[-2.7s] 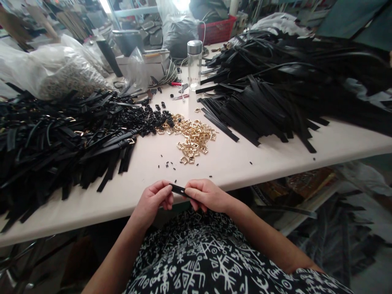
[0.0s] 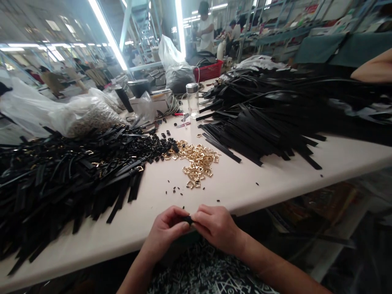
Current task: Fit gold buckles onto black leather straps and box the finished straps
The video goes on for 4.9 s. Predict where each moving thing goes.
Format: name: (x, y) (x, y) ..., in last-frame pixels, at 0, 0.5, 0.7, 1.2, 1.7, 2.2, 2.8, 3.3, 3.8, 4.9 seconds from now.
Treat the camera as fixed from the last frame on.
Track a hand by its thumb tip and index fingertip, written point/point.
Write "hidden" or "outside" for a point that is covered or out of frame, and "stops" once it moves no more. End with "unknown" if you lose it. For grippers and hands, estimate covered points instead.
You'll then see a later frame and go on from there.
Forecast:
black leather strap: (191, 220) (191, 216) (197, 207) (206, 194) (203, 190) (193, 199) (194, 192) (188, 204) (193, 206) (189, 205)
gold buckle: hidden hidden hidden (194, 183) (188, 194) (187, 205) (179, 203) (178, 198) (186, 200) (179, 200)
left hand: (189, 224)/(187, 218) (192, 216)/(191, 221) (191, 204)/(188, 208) (191, 188)/(192, 187) (188, 190)/(184, 196) (186, 206)/(185, 204) (178, 203)/(177, 201) (177, 197)/(176, 197) (187, 204)/(185, 196) (179, 200)/(176, 198)
right hand: (194, 224)/(195, 225) (193, 220)/(191, 221) (202, 211)/(204, 220) (208, 200)/(209, 208) (200, 199)/(199, 199) (190, 206)/(191, 209) (195, 196)/(192, 201) (190, 208)/(185, 213) (189, 209)/(190, 217) (192, 207)/(191, 212)

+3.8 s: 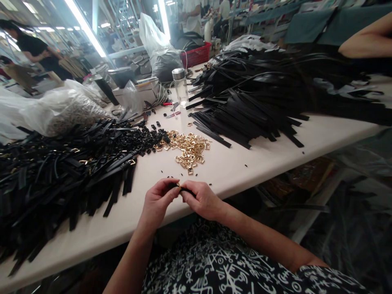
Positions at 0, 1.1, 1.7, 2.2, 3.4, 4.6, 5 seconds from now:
black leather strap: (186, 190) (182, 190) (181, 188) (180, 188) (179, 197) (191, 151) (199, 152)
gold buckle: (179, 185) (172, 186) (179, 188) (177, 187) (173, 199) hidden hidden
small black keeper loop: hidden hidden hidden hidden hidden (194, 162) (205, 163)
left hand: (179, 189)/(177, 182) (171, 186)/(169, 185) (175, 189)/(176, 186) (175, 187)/(171, 188) (176, 202)/(173, 203) (173, 176)/(174, 177) (149, 152)/(150, 153)
right hand: (182, 193)/(183, 200) (185, 192)/(184, 196) (184, 190)/(182, 194) (180, 192)/(180, 194) (178, 198)/(182, 199) (195, 169)/(194, 171) (207, 169)/(208, 171)

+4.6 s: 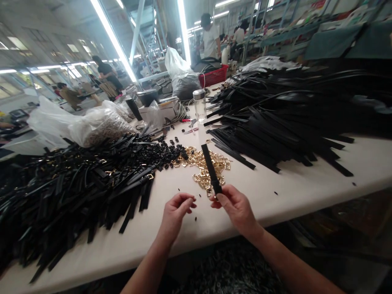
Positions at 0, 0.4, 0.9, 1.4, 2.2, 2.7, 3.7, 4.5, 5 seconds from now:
black leather strap: (212, 172) (220, 173) (197, 178) (187, 185) (189, 192) (188, 192) (183, 198) (179, 200) hidden
gold buckle: hidden hidden hidden hidden hidden hidden (191, 201) (195, 211) hidden
small black keeper loop: (216, 185) (227, 187) (203, 187) (191, 192) (192, 197) (192, 196) hidden hidden hidden
small black keeper loop: hidden (167, 166) (187, 188) (192, 199) (194, 207) (197, 206) (197, 206) hidden hidden
left hand: (192, 198)/(192, 198) (167, 168)/(167, 169) (186, 189)/(184, 191) (190, 200)/(189, 200) (193, 206)/(192, 203) (196, 211)/(195, 205) (188, 200)/(188, 200) (194, 202)/(193, 201) (145, 192)/(146, 188)
right hand: (216, 194)/(214, 196) (230, 194)/(230, 195) (207, 198)/(210, 200) (197, 204)/(200, 205) (197, 210)/(201, 212) (198, 208)/(201, 211) (200, 210)/(202, 211) (199, 208)/(198, 210) (240, 163)/(238, 159)

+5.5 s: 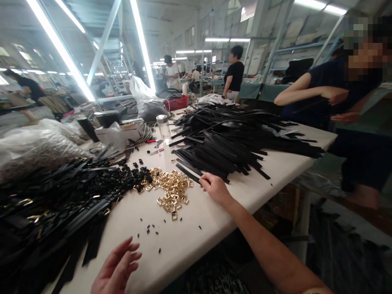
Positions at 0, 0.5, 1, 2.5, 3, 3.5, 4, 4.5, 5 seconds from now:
black leather strap: (191, 176) (151, 256) (157, 251) (158, 259) (170, 250) (188, 224) (192, 220) (192, 219) (166, 222)
small black keeper loop: hidden hidden hidden hidden hidden hidden (139, 185) (147, 197) (149, 224)
right hand: (200, 180)/(199, 185) (178, 257)/(177, 260) (156, 259)/(154, 252) (164, 258)/(167, 273) (162, 254)/(163, 249) (184, 224)/(188, 229) (188, 219)/(191, 224) (187, 218)/(189, 222) (160, 221)/(164, 224)

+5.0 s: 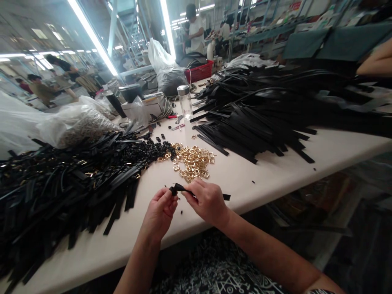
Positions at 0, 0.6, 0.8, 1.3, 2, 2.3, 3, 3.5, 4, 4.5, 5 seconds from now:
black leather strap: (189, 192) (189, 225) (192, 217) (197, 210) (204, 198) (205, 198) (187, 196) (191, 199) (190, 201) (190, 205) (190, 199)
gold buckle: hidden hidden hidden hidden hidden (175, 163) (179, 187) (186, 195) (177, 193) (178, 192) (186, 195)
small black keeper loop: (173, 191) (186, 224) (185, 216) hidden hidden hidden hidden hidden hidden hidden hidden
left hand: (172, 191)/(169, 191) (187, 228)/(184, 220) (188, 220)/(183, 216) (188, 204)/(189, 212) (178, 167)/(177, 168) (172, 165)/(176, 164) (177, 186)/(175, 183) (185, 193)/(183, 187) (177, 191)/(175, 186) (179, 196)/(177, 190) (185, 200)/(184, 194)
right hand: (183, 191)/(186, 193) (192, 225)/(195, 228) (191, 220)/(187, 209) (199, 212)/(196, 218) (206, 202)/(208, 210) (206, 202)/(205, 208) (188, 200)/(185, 203) (188, 201)/(186, 205) (190, 203)/(193, 210) (190, 202)/(187, 210) (188, 201)/(187, 208)

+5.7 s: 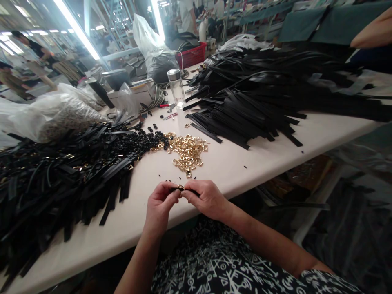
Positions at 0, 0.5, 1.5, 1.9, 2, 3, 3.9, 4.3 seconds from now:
black leather strap: (185, 190) (183, 191) (187, 201) (190, 185) (182, 174) (216, 151) (206, 157) (166, 166)
gold buckle: (181, 188) (182, 192) (179, 202) (177, 193) (170, 189) hidden hidden hidden
small black keeper loop: hidden hidden hidden hidden hidden (217, 161) (209, 164) (170, 170)
small black keeper loop: hidden hidden hidden hidden hidden hidden (164, 146) (159, 178)
left hand: (178, 190)/(175, 189) (179, 192)/(177, 192) (181, 205)/(180, 200) (179, 195)/(177, 196) (175, 188)/(173, 187) (160, 163)/(162, 162) (167, 151)/(166, 153) (160, 181)/(159, 186)
right hand: (182, 193)/(184, 199) (185, 194)/(184, 201) (181, 205)/(185, 208) (181, 189)/(186, 190) (183, 183)/(185, 184) (215, 169)/(214, 171) (212, 174)/(214, 176) (175, 181)/(181, 184)

